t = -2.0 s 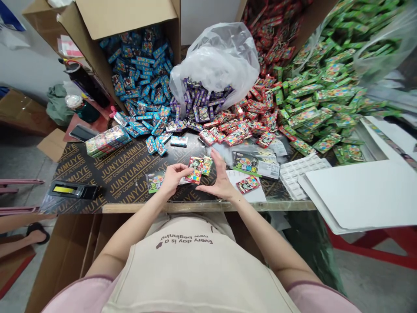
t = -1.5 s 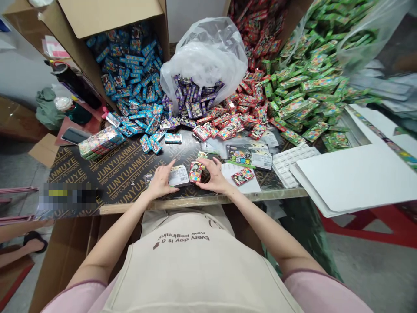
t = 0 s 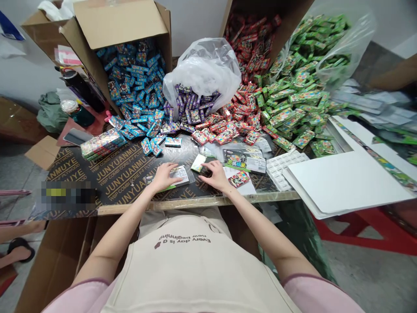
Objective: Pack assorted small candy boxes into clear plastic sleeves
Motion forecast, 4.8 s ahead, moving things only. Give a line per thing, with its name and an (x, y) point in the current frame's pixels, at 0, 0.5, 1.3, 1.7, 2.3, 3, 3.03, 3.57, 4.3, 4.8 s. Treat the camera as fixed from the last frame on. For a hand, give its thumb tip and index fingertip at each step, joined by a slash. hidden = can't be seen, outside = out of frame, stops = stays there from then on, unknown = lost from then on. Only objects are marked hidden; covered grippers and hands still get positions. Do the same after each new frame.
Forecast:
clear printed plastic sleeve: (171, 179) (171, 176) (187, 178) (188, 178) (194, 179) (198, 179) (198, 179) (193, 179) (190, 182) (169, 178)
green candy box: (199, 163) (195, 169) (188, 160) hidden hidden hidden hidden hidden hidden hidden
left hand: (182, 180)/(179, 165) (178, 187)/(177, 158) (181, 156)/(185, 158) (185, 156)/(182, 157) (187, 162)/(185, 164) (192, 163)/(194, 165) (192, 163)/(194, 165) (188, 163)/(191, 164) (190, 164)/(186, 165) (171, 183)/(174, 172)
right hand: (200, 174)/(201, 161) (198, 179)/(193, 162) (195, 150)/(197, 147) (197, 155)/(197, 154) (196, 161)/(195, 161) (221, 167)/(219, 169) (221, 167)/(219, 170) (218, 155)/(220, 157) (188, 159)/(189, 154) (225, 167)/(223, 166)

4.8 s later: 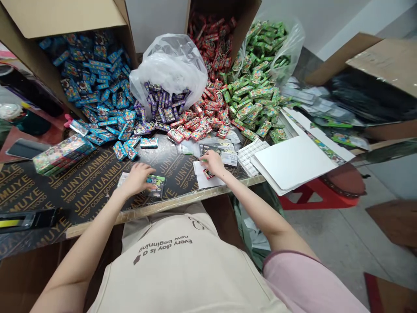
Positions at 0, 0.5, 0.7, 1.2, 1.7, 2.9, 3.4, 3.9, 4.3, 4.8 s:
clear printed plastic sleeve: (145, 183) (153, 170) (168, 175) (167, 182) (164, 184) (47, 156) (49, 153) (50, 150) stops
clear printed plastic sleeve: (220, 156) (220, 156) (220, 156) (220, 156) (220, 156) (220, 156) (221, 154) (219, 148) (163, 171) (150, 189)
left hand: (150, 186)/(153, 174) (155, 162)/(152, 151) (160, 165)/(161, 155) (168, 164)/(168, 164) (165, 168)/(161, 168) (85, 155)/(75, 139) unknown
right hand: (203, 163)/(200, 161) (202, 163)/(201, 167) (204, 164)/(202, 165) (171, 154)/(176, 153) (164, 169)/(169, 163) (180, 161)/(179, 161) (222, 164)/(218, 145) (233, 153)/(226, 148) (163, 181)/(156, 175) (159, 170)/(165, 166)

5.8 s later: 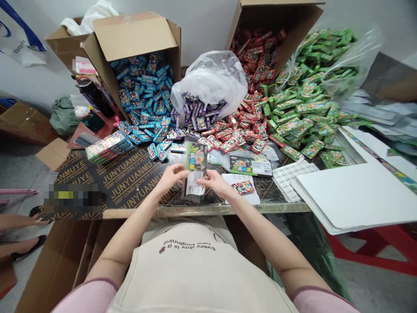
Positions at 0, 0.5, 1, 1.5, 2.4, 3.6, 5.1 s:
clear printed plastic sleeve: (195, 171) (198, 180) (200, 185) (199, 187) (199, 189) (162, 182) (171, 179)
blue candy box: (177, 149) (177, 149) (177, 149) (177, 149) (177, 149) (193, 171) hidden
left hand: (190, 172)/(187, 173) (195, 176)/(194, 173) (188, 170)/(194, 170) (195, 169)/(195, 164) (197, 179)/(198, 180) (183, 183)/(181, 167) (183, 167)/(177, 158)
right hand: (195, 184)/(196, 179) (199, 174)/(199, 169) (210, 162)/(204, 167) (207, 166)/(204, 165) (207, 177)/(203, 176) (193, 182)/(192, 162) (194, 135)/(193, 125)

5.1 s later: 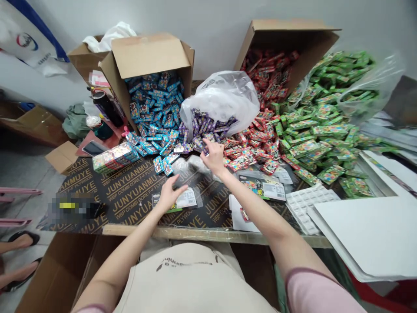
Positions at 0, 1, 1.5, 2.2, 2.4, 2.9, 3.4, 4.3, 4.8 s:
purple candy box: (201, 146) (207, 189) (199, 197) hidden hidden hidden hidden hidden hidden
red candy box: hidden (212, 163) (212, 163) (218, 159) (203, 179) (207, 196) (205, 196) hidden hidden
green candy box: hidden hidden hidden hidden hidden hidden hidden (258, 190) (210, 211)
left hand: (189, 187)/(183, 174) (194, 213)/(190, 184) (187, 209)/(186, 178) (192, 193)/(189, 182) (195, 180)/(196, 181) (188, 213)/(188, 184) (189, 207)/(186, 178) (211, 197)/(207, 185) (209, 209)/(207, 210)
right hand: (203, 152)/(201, 141) (204, 199)/(205, 181) (199, 213)/(202, 183) (216, 164)/(216, 163) (211, 177)/(207, 174) (205, 203)/(206, 185) (201, 208)/(207, 183) (262, 197)/(258, 183) (210, 206)/(208, 203)

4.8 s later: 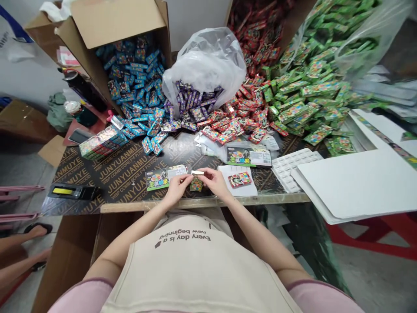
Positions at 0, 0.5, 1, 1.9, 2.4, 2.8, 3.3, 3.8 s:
clear printed plastic sleeve: (166, 177) (166, 177) (166, 177) (166, 177) (166, 178) (166, 179) (169, 176) (174, 173)
green candy box: (197, 181) (192, 189) (193, 189) (193, 190) (200, 186) (194, 183) (192, 176) (194, 172)
left hand: (195, 179)/(194, 180) (190, 183)/(189, 180) (193, 184)/(193, 184) (192, 185)/(193, 187) (195, 194)/(195, 174) (195, 196)/(192, 174) (176, 187)/(175, 160) (180, 186)/(179, 158)
right hand: (196, 176)/(195, 174) (194, 180)/(192, 179) (196, 183)/(195, 182) (195, 184)/(195, 185) (198, 172)/(198, 173) (197, 196)/(192, 175) (192, 184)/(190, 167) (195, 182)/(191, 161)

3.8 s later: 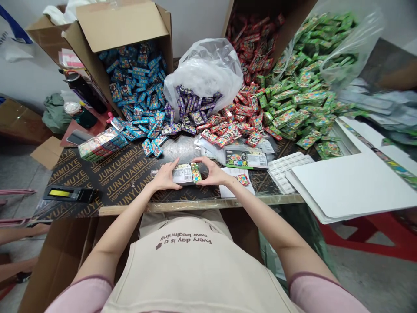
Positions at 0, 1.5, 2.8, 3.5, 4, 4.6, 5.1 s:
clear printed plastic sleeve: (174, 175) (193, 181) (193, 182) (192, 182) (178, 177) (167, 171) (183, 181)
green candy box: (195, 173) (193, 163) hidden hidden hidden hidden hidden
left hand: (181, 188)/(180, 159) (190, 162)/(188, 162) (193, 164)/(192, 166) (192, 165)/(188, 168) (169, 163)/(169, 162) (189, 179)/(190, 170) (185, 165)/(185, 161)
right hand: (197, 183)/(192, 163) (197, 159)/(198, 160) (233, 166)/(235, 169) (188, 162)/(195, 162) (235, 160)/(234, 163) (235, 171)/(234, 171) (235, 171)/(234, 172)

